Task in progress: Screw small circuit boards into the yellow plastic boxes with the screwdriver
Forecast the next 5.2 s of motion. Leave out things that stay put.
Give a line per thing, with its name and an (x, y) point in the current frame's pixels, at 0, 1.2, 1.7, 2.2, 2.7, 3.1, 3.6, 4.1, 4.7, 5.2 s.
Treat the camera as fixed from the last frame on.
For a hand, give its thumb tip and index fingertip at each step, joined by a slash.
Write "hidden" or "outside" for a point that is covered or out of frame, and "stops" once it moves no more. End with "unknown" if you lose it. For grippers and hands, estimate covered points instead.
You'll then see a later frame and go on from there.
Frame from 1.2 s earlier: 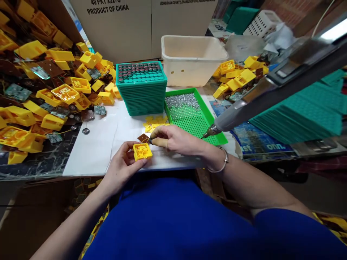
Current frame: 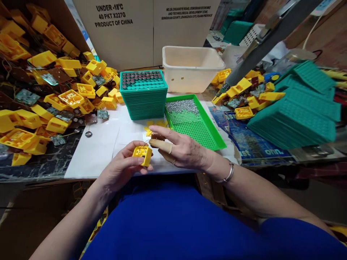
yellow plastic box: (142, 155) (143, 147) (147, 152) (149, 152) (156, 152) (170, 148) stops
small circuit board: (157, 138) hidden (151, 160) (149, 153) (156, 151) (170, 147) stops
grey electric screwdriver: (268, 40) (268, 40) (268, 40) (268, 40) (268, 40) (284, 45) (244, 64) (247, 61) (246, 72) (226, 73)
left hand: (148, 160)/(146, 147) (150, 149)/(146, 140) (153, 156)/(153, 146) (149, 152)/(155, 142) (155, 151)/(157, 143) (172, 147)/(173, 141) stops
right hand: (160, 150)/(149, 143) (156, 166)/(145, 159) (155, 161)/(150, 159) (153, 151)/(146, 148) (253, 118)/(229, 108) (241, 77)/(232, 82) (212, 77)/(203, 93) (217, 74)/(208, 86) (194, 110)/(180, 108) (179, 109)/(168, 110)

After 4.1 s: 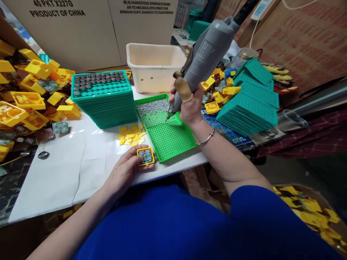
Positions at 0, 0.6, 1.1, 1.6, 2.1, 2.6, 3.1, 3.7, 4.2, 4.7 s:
yellow plastic box: (145, 157) (145, 157) (146, 158) (121, 162) (114, 167) (103, 166) (109, 165) (114, 168) (107, 167) (111, 170)
grey electric screwdriver: (202, 64) (193, 79) (177, 79) (216, 43) stops
left hand: (147, 156)/(148, 148) (146, 158)/(147, 148) (148, 157)/(148, 149) (126, 158)/(126, 155) (106, 162)/(117, 156) (108, 172)/(101, 155) (120, 171)/(112, 154) (114, 164)/(114, 158) (115, 171)/(109, 156) (112, 166)/(114, 160)
right hand: (176, 77)/(173, 89) (147, 125)/(143, 117) (133, 123)/(130, 120) (160, 147)/(155, 121) (84, 86)/(85, 92) (92, 153)/(90, 153) (112, 166)/(113, 164) (78, 89)/(81, 91) (109, 164)/(112, 164) (112, 149)/(118, 150)

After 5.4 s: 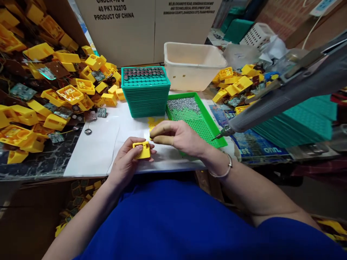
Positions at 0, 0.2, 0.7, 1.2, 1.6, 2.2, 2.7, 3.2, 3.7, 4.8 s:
yellow plastic box: (142, 150) (148, 151) (154, 152) (154, 151) (157, 151) (158, 154) (165, 148) (170, 146) stops
grey electric screwdriver: (290, 90) (290, 90) (290, 90) (290, 90) (290, 90) (290, 90) (280, 37) (253, 57) (247, 62) (245, 76)
small yellow battery cover: (151, 139) (160, 144) (161, 147) (161, 145) (159, 149) (163, 146) (166, 143) (171, 142) (170, 141) (168, 140)
left hand: (144, 146)/(145, 143) (151, 147)/(151, 143) (156, 149)/(158, 145) (158, 148)/(159, 143) (162, 153)/(162, 146) (162, 156)/(166, 149) (174, 144)/(169, 143) (180, 142)/(175, 143) (176, 140)/(173, 140) (171, 141)/(172, 138)
right hand: (152, 139)/(150, 137) (161, 144)/(160, 140) (162, 150)/(163, 150) (165, 147)/(162, 148) (161, 149)/(160, 143) (157, 152)/(159, 147) (263, 55)/(276, 38) (214, 72)/(206, 73) (214, 76)/(209, 76) (197, 101)/(181, 96)

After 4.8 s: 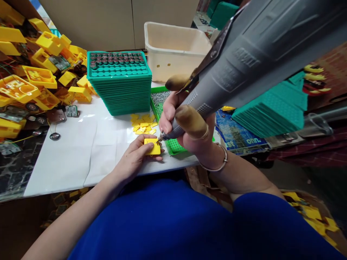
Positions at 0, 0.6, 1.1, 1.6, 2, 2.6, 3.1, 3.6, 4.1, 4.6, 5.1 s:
grey electric screwdriver: (239, 65) hidden (279, 39) (247, 56) stops
yellow plastic box: (80, 95) (80, 95) (81, 96) (89, 130) (85, 138) (91, 149) (105, 161) (114, 159) (125, 150) stops
small circuit board: (72, 111) (72, 111) (73, 118) (75, 124) (76, 128) (78, 133) (110, 141) (109, 141) (133, 133) (137, 134) (143, 143)
left hand: (156, 143)/(157, 139) (155, 145)/(156, 142) (83, 102)/(84, 97) (90, 154)/(100, 157) (85, 145)/(92, 146) (90, 161)/(100, 163) (106, 172)/(103, 157) (118, 168)/(114, 155) (133, 160)/(129, 145) (137, 153)/(128, 139) (135, 156)/(127, 143)
right hand: (177, 101)/(161, 92) (180, 115)/(170, 115) (213, 79)/(233, 53) (165, 135)/(169, 137) (60, 111)/(59, 117) (64, 112)/(65, 115) (136, 148)/(137, 146) (134, 146)/(135, 147) (133, 154)/(131, 153) (140, 150)/(131, 149) (142, 144)/(131, 141)

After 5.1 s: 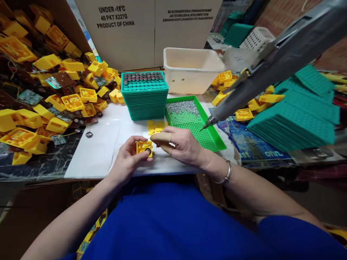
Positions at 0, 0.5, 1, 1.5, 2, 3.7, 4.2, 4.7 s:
grey electric screwdriver: (274, 65) (274, 65) (274, 65) (274, 65) (274, 65) (237, 72) (224, 73) (304, 53)
yellow plastic box: (144, 149) (143, 142) (144, 145) (146, 149) (152, 148) (170, 145) (170, 146) (154, 144)
small circuit board: (158, 143) (146, 156) (145, 152) (146, 150) (152, 148) (170, 145) (170, 146) hidden
left hand: (152, 152)/(145, 142) (144, 142)/(142, 136) (150, 148)/(145, 140) (147, 150)/(150, 140) (153, 148)/(154, 140) (172, 145)/(171, 138) (173, 146)/(172, 139) (159, 141)/(159, 141)
right hand: (158, 143)/(149, 139) (152, 163)/(145, 154) (152, 155)/(148, 152) (151, 150)/(147, 146) unknown

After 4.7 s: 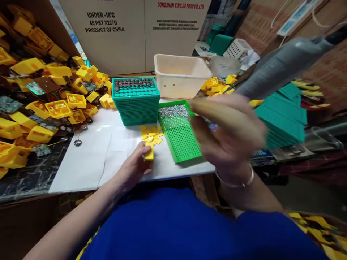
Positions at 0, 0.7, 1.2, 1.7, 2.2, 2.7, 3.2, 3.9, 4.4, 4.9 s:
yellow plastic box: (149, 151) (141, 155) (138, 155) (143, 158) (136, 153) (136, 156) (127, 160) (141, 164) (141, 158) (138, 158)
small yellow battery cover: hidden hidden hidden hidden hidden hidden (143, 139) (142, 149) (151, 150) (155, 143)
left hand: (154, 148)/(153, 148) (144, 158)/(142, 146) (148, 160)/(141, 146) (144, 153)/(144, 148) (140, 157)/(134, 145) (142, 161)/(139, 149) (131, 156)/(130, 152) (144, 150)/(149, 151) (145, 152)/(145, 149) (141, 153)/(140, 149)
right hand: (185, 122)/(185, 113) (141, 98)/(141, 102) (140, 151)/(139, 151) (147, 83)/(143, 87) (130, 132)/(132, 134) (138, 154)/(142, 152) (149, 139)/(148, 141) (145, 148)/(143, 149) (150, 151)/(149, 151) (156, 148)/(146, 140)

